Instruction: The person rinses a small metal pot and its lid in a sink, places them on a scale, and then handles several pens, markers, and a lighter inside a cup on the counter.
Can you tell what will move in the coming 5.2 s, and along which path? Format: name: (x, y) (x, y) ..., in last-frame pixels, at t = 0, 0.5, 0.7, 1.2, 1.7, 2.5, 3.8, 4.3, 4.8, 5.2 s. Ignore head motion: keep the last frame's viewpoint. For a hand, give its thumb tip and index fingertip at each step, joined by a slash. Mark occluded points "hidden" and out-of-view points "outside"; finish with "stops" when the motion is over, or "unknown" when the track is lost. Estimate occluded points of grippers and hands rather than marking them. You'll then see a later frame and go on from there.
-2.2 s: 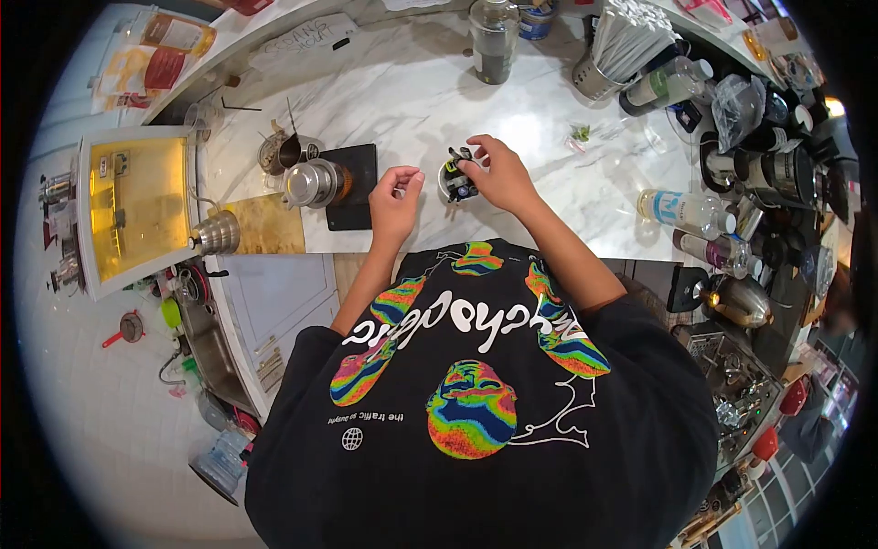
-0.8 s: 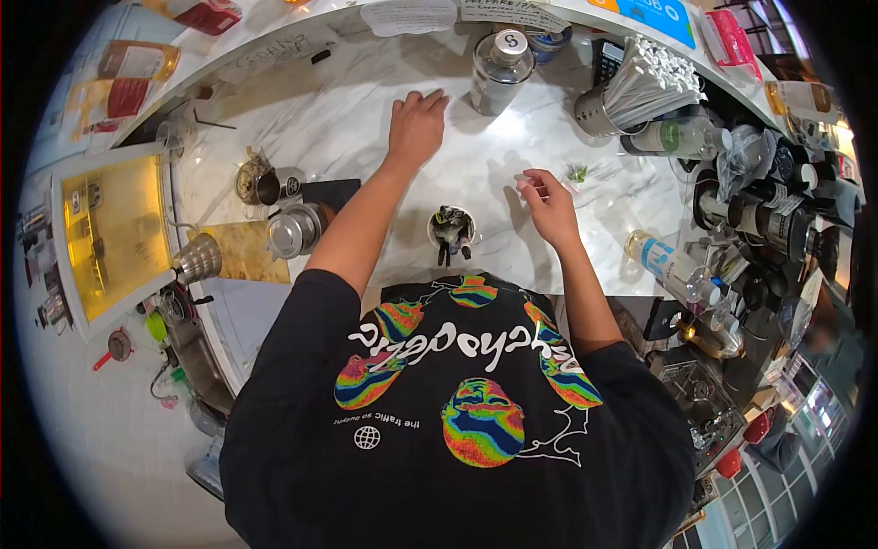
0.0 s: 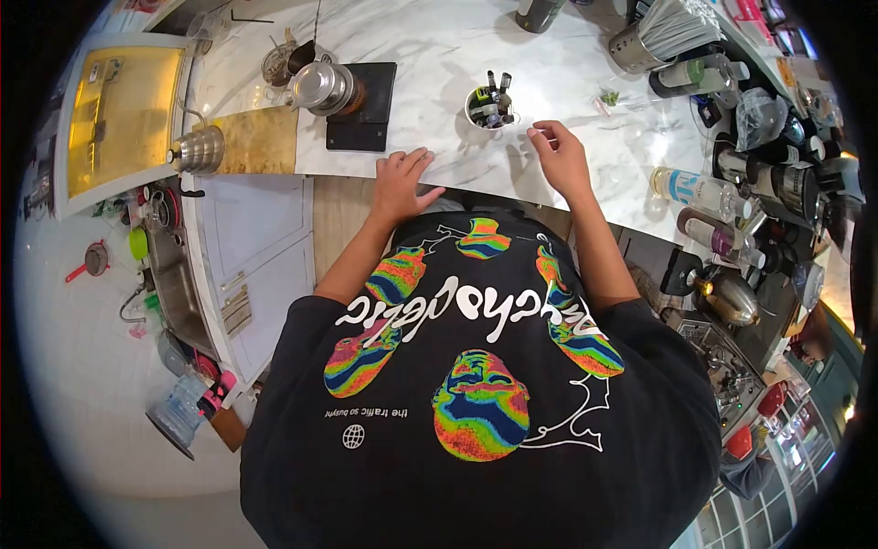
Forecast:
small black lighter: outside outside outside outside outside outside hidden outside (447, 44) (446, 88)
tiny metal clip: hidden hidden hidden (456, 119) (503, 104) hidden hidden hidden hidden hidden
left hand: (435, 180)/(433, 153) (429, 186)/(430, 177) (429, 187)/(429, 180) (451, 122)/(447, 115) (496, 103)/(497, 96) (462, 101)/(459, 89) outside outside (446, 50)/(443, 43) (440, 91)/(437, 79)
right hand: (529, 129)/(535, 124) (519, 133)/(524, 126) (518, 139)/(523, 131) (529, 134)/(534, 125) (551, 126)/(554, 118) (536, 104)/(538, 97) (520, 63)/(517, 60) (512, 68)/(511, 65) (530, 75)/(528, 71) (537, 95)/(535, 91)

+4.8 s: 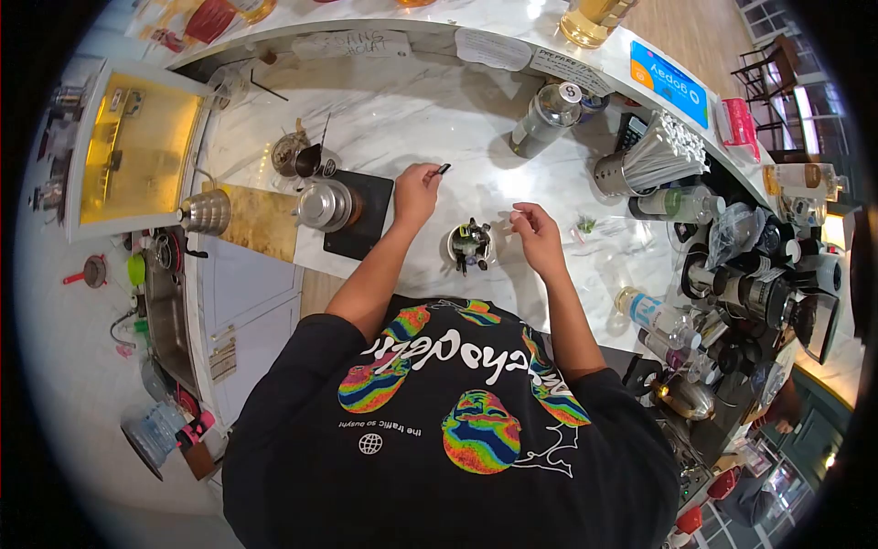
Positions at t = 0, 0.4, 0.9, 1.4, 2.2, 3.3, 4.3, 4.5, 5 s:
small black lighter: (442, 169) (426, 254) (454, 275) (461, 271) hidden hidden hidden hidden hidden
left hand: (440, 174)/(438, 167) (427, 231)/(425, 219) (454, 245)/(459, 235) (464, 237)/(466, 227) (451, 221)/(448, 208) (430, 80)/(429, 66) (450, 246)/(451, 230) (455, 249)/(457, 233) (458, 242)/(456, 228)
right hand: (511, 213)/(511, 205) (514, 236)/(514, 227) (514, 254)/(514, 243) (518, 248)/(518, 238) (518, 246)/(518, 237) (508, 194)/(506, 190) (509, 235)/(509, 228) (513, 240)/(514, 232) (518, 254)/(519, 246)

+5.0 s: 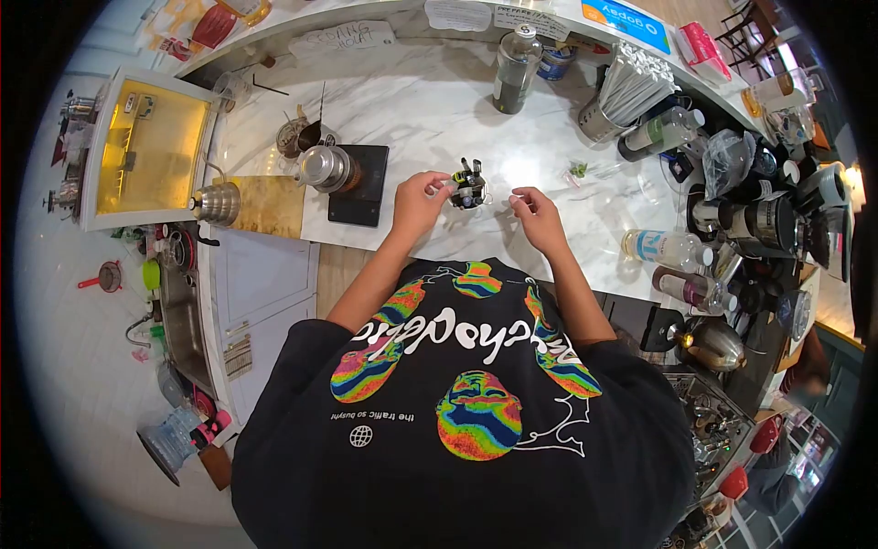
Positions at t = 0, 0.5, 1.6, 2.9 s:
white cup of pens and markers: (466, 189) (466, 189) (467, 188) (515, 194)
left hand: (451, 188)/(448, 175) (450, 184)/(444, 174) (404, 205)/(401, 193) (379, 180)/(387, 166)
right hand: (512, 196)/(513, 191) (514, 198)/(515, 191) (457, 203)/(485, 164) (490, 190)/(527, 193)

